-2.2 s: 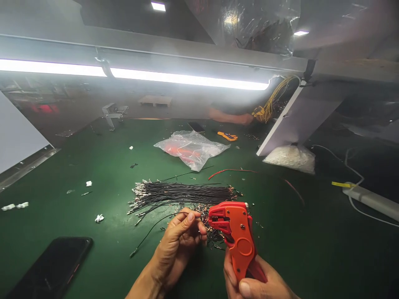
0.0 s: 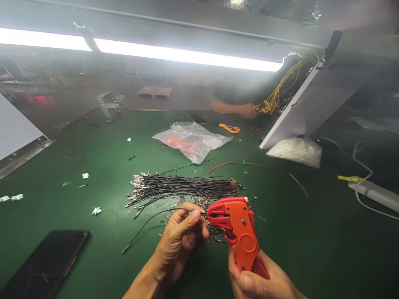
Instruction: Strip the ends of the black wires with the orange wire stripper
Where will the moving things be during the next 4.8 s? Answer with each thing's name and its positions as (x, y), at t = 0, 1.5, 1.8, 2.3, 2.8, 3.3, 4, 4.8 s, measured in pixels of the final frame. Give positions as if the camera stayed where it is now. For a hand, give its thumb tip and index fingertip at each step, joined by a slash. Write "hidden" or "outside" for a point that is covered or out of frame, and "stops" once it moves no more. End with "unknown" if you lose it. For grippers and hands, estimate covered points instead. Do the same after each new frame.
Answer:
orange and red wire stripper: (246, 243) (241, 242) (239, 251) (242, 253) (245, 255) (243, 254) (241, 253) (242, 246)
single black wire: (159, 213) (174, 206) (174, 205) (176, 204) (177, 205) (174, 205) (177, 204) (180, 205)
left hand: (199, 210)/(200, 215) (200, 209)/(196, 228) (202, 212)/(198, 231) (204, 215)/(199, 235) (203, 212)/(202, 234) (203, 211)/(201, 232) (204, 205)/(198, 237) (202, 207)/(194, 238)
right hand: (242, 281)/(237, 279) (237, 277)/(233, 283) (234, 291)/(232, 297) (238, 296)/(236, 297) (237, 292)/(233, 293) (235, 291)/(233, 290) (234, 297)/(234, 297) (260, 280)/(234, 293)

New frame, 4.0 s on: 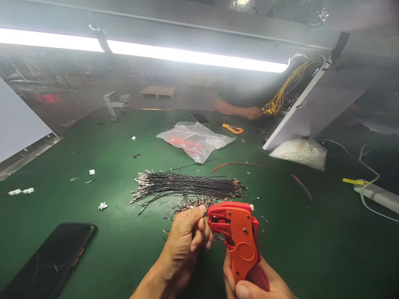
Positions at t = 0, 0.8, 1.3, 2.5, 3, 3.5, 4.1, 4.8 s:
orange and red wire stripper: (244, 250) (245, 243) (244, 251) (244, 248) hidden hidden (273, 221) (252, 229)
single black wire: (182, 200) (185, 202) (184, 201) (184, 201) (184, 198) (176, 197) (191, 206) (188, 219)
left hand: (208, 202)/(201, 233) (206, 203)/(198, 234) (205, 206)/(197, 235) (204, 205)/(196, 233) (201, 203)/(203, 230) (196, 196)/(201, 219) (221, 214)/(218, 236) (230, 228)/(231, 252)
right hand: (237, 291)/(236, 292) (263, 276)/(237, 288) outside/(235, 298) (241, 279)/(238, 291) unknown

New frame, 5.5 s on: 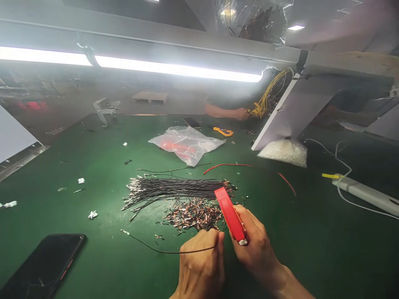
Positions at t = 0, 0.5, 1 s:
orange and red wire stripper: (234, 220) (255, 204) (261, 207)
single black wire: (171, 252) (179, 267) (180, 290)
left hand: (218, 237)/(224, 250) (224, 248)/(230, 265) (227, 250)/(232, 270)
right hand: (236, 228)/(226, 214) (241, 208)/(238, 203) (238, 210)/(237, 208)

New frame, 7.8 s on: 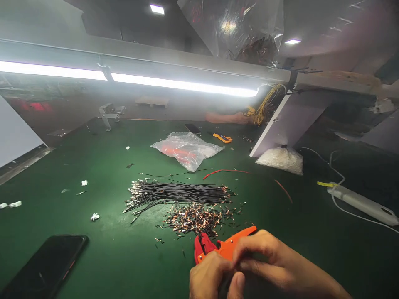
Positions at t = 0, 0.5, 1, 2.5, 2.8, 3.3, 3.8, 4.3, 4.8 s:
orange and red wire stripper: (224, 250) (224, 250) (224, 250) (224, 258) (242, 232) (220, 265) (227, 246) (222, 251) (221, 256)
single black wire: hidden (195, 278) (202, 271) (183, 224) (155, 216) (137, 226) (125, 269) outside outside
right hand: (235, 264)/(235, 280) (228, 253)/(229, 260) (239, 230)/(236, 232) (250, 267)/(233, 244) (259, 260)/(236, 242) outside/(210, 281) (242, 298)/(214, 261) outside/(212, 277) outside/(208, 286)

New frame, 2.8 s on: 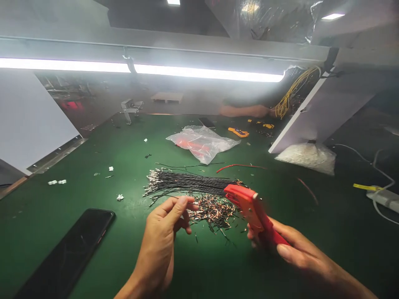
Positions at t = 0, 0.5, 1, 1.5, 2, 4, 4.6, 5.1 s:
orange and red wire stripper: (259, 220) (234, 246) (243, 229) (238, 232) (237, 237) (239, 225) (248, 210) (250, 208)
single black wire: (171, 198) (155, 205) (147, 239) (175, 272) (185, 283) (200, 278) (210, 283) (222, 285)
left hand: (191, 196)/(194, 202) (172, 203)/(179, 201) (190, 223)/(190, 215) (208, 242)/(215, 232) (212, 252)/(220, 242) (217, 256)/(226, 247) (232, 263)/(239, 257) (236, 269)/(243, 265)
right hand: (275, 253)/(250, 233) outside/(221, 264) (255, 284)/(227, 247) (246, 293)/(224, 261) outside/(220, 268) (245, 265)/(235, 269) (246, 247)/(238, 233) (249, 246)/(239, 234)

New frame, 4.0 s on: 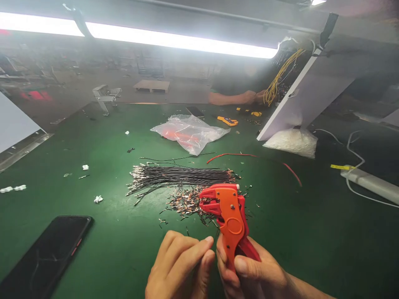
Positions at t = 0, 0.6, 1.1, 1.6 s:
orange and red wire stripper: (233, 226) (245, 207) (247, 205) (256, 211)
single black wire: (190, 287) (202, 288) (215, 286) hidden
left hand: (208, 256)/(218, 246) (225, 261)/(232, 253) (229, 265)/(237, 260) (202, 244)/(209, 237)
right hand: (239, 262)/(228, 265) (239, 241)/(230, 227) (243, 240)/(232, 227) (258, 250)/(237, 238)

